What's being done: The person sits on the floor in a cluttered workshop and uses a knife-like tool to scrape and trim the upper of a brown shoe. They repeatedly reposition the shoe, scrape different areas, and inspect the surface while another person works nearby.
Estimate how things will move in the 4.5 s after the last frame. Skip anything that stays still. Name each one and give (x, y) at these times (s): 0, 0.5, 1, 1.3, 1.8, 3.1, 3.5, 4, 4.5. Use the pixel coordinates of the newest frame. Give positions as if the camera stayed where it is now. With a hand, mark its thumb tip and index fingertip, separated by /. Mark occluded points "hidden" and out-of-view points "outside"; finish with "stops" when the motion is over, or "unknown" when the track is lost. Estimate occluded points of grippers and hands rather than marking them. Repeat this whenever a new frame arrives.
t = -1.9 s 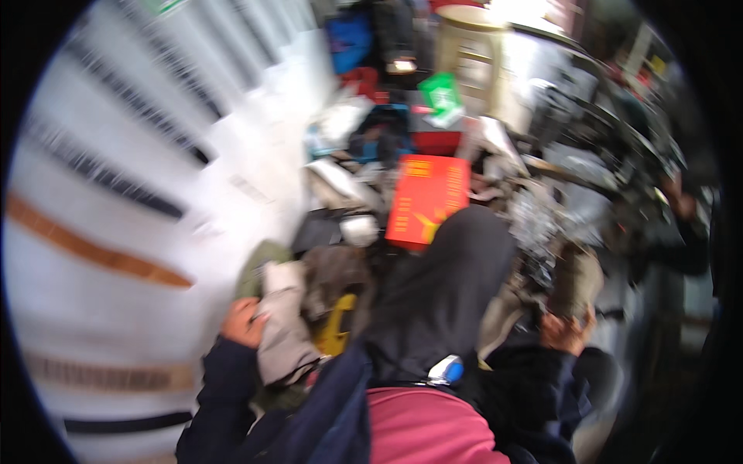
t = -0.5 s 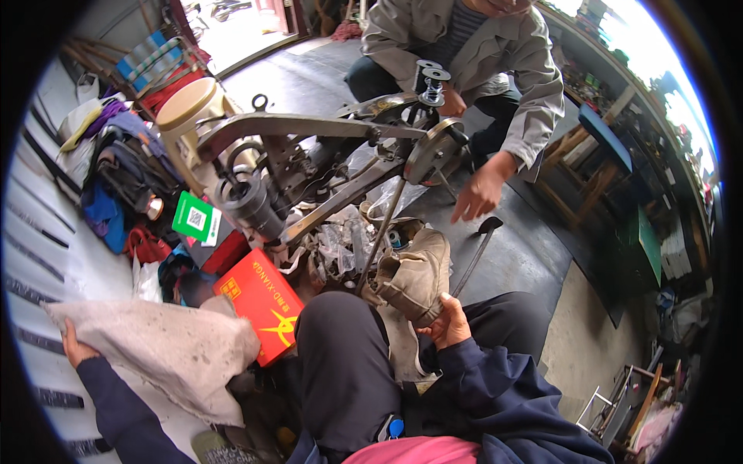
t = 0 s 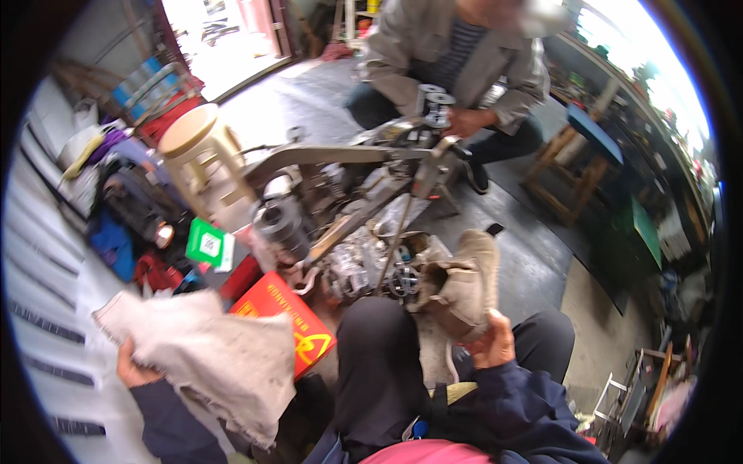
brown suede shoe: (464, 285) (535, 257) (570, 289) (613, 297) (657, 352) (502, 326) (492, 339) (495, 347) (485, 349)
beige canvas cloth: (211, 357) (110, 375) (129, 367) (451, 209) (435, 345) (452, 349) stops
right hand: (494, 313)/(476, 307) (574, 302)/(548, 280) (595, 331)/(578, 310) (627, 343)/(616, 319) (654, 387)/(651, 369) (514, 386)/(494, 357) (498, 406)/(493, 381) (487, 409)/(484, 386) (486, 408)/(483, 379)

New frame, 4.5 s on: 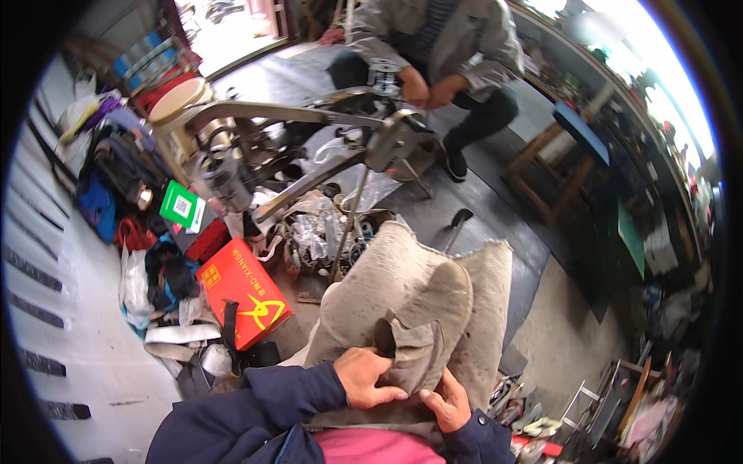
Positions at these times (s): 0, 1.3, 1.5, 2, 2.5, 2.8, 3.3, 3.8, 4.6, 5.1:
brown suede shoe: (427, 328) (437, 325) (436, 327) (458, 325) (467, 317) (458, 316) (443, 321) stops
left hand: (406, 395)/(388, 373) (439, 365)/(447, 342) (434, 369)/(445, 341) (464, 345)/(470, 338) (482, 344)/(488, 335) (463, 354)/(471, 343) (374, 321)/(386, 328) (322, 281)/(322, 280) (320, 244)/(313, 247) (334, 291)/(327, 292)
right hand: (422, 392)/(424, 361) (455, 382)/(443, 354) (448, 390)/(450, 362) (489, 367)/(480, 361) (491, 364)/(491, 353) (474, 373)/(474, 361) (476, 377)/(479, 396) (499, 368)/(483, 377) (473, 369)/(471, 364) (471, 353)/(486, 329)

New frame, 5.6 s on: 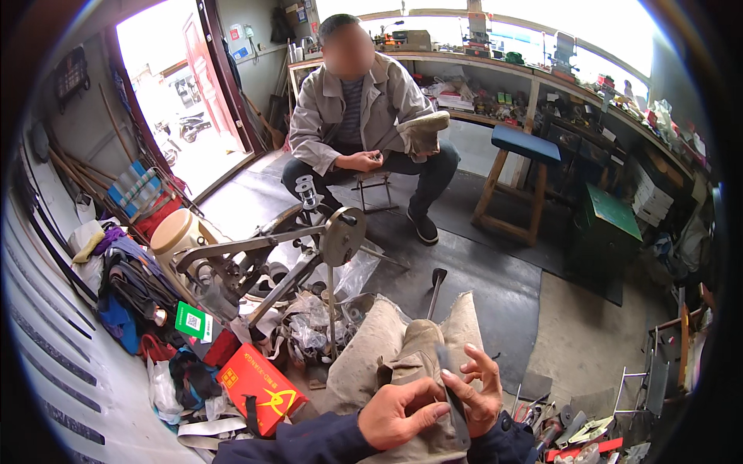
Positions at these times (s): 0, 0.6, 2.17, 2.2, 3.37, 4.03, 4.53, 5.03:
flat metal blade: (453, 397) (487, 392) (459, 401) (459, 401) (455, 403) (460, 404) (487, 368) (481, 352)
left hand: (445, 409)/(449, 401) (366, 413)/(367, 401) (430, 392)/(436, 383) (433, 392)/(437, 383) (423, 382)/(429, 374) (408, 401)/(420, 386) (416, 410)/(427, 393) (420, 425)/(432, 402)
right hand: (440, 396)/(442, 375) (487, 381)/(473, 385) (435, 408)/(446, 391) (436, 408)/(446, 390) (430, 411)/(440, 392) (439, 408)/(441, 405) (473, 360)/(466, 364) (459, 357)/(461, 361)

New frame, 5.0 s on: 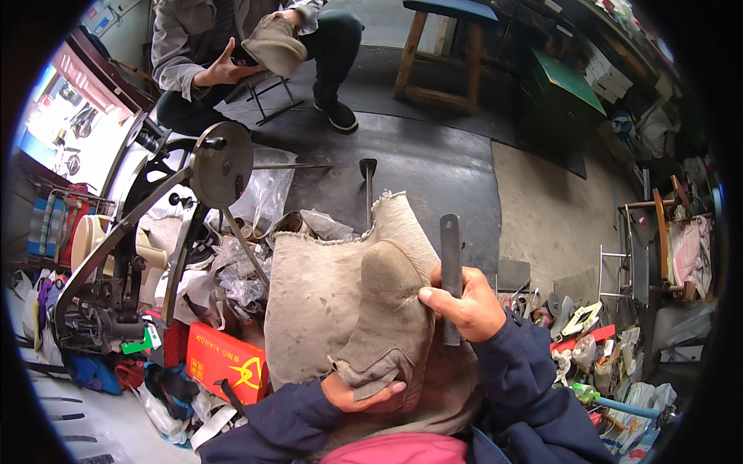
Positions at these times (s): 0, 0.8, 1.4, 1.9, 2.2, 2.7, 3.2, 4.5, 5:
brown suede shoe: (389, 322) (379, 322) (379, 324) (376, 324) (376, 324) (376, 324) (376, 323) (364, 319) (363, 320)
flat metal blade: (452, 280) (480, 255) (488, 255) (486, 257) (484, 256) (482, 251) (483, 251) (464, 278) (432, 287)
left hand: (398, 388)/(404, 354) (385, 387)/(391, 359) (389, 385)/(391, 361) (387, 384)/(390, 362) (387, 383)/(391, 362) (387, 382)/(390, 359) (388, 383)/(391, 356) (358, 347)/(367, 325) (357, 352)/(370, 324)
right hand: (422, 295)/(425, 295) (479, 233)/(462, 259) (491, 234)/(458, 258) (487, 237)/(456, 260) (479, 232)/(448, 263) (476, 227)/(445, 260) (484, 228)/(449, 259) (444, 273)/(430, 281) (408, 305)/(404, 309)

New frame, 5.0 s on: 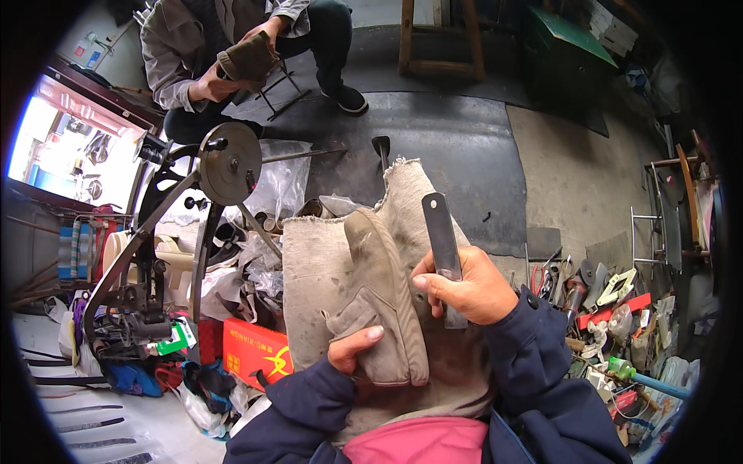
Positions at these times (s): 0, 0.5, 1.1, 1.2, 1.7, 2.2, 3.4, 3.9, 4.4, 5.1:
flat metal blade: (445, 260) (435, 278) (436, 282) (436, 281) (437, 299) (436, 299) (472, 214) (467, 215) (467, 221) (461, 190)
left hand: (375, 332)/(390, 303) (379, 329)/(394, 302) (382, 328)/(396, 303) (382, 328)/(395, 303) (383, 330)/(398, 304) (382, 328)/(399, 304) (397, 353)/(403, 321) stops
right hand: (419, 280)/(418, 284) (412, 306)/(423, 311) (413, 309)/(422, 311) (413, 307)/(423, 310) (417, 333)/(432, 333) (416, 325)/(432, 328) (465, 184)/(454, 220) (456, 192)/(445, 219) (460, 197)/(447, 238) (461, 162)/(435, 198)

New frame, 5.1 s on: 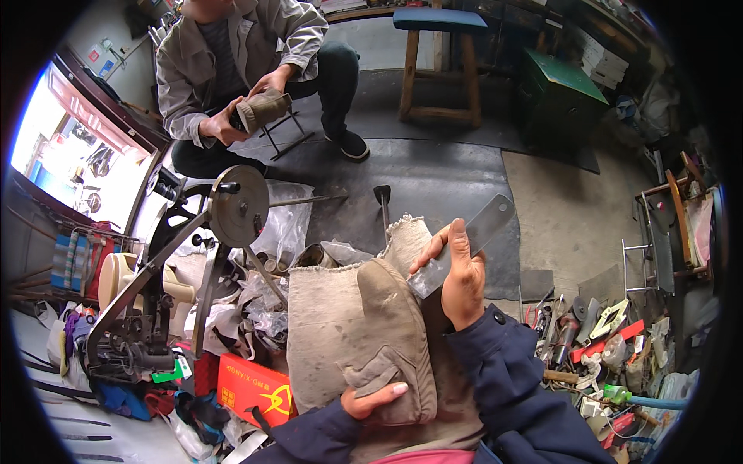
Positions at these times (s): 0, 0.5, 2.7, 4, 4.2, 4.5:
flat metal blade: (462, 247) (456, 245) (452, 242) (470, 265) stops
right hand: (463, 221)/(437, 254) (456, 217)/(430, 253) (431, 227)/(420, 258) (448, 251)/(435, 279) (447, 255)/(436, 284) (447, 257)/(435, 284)

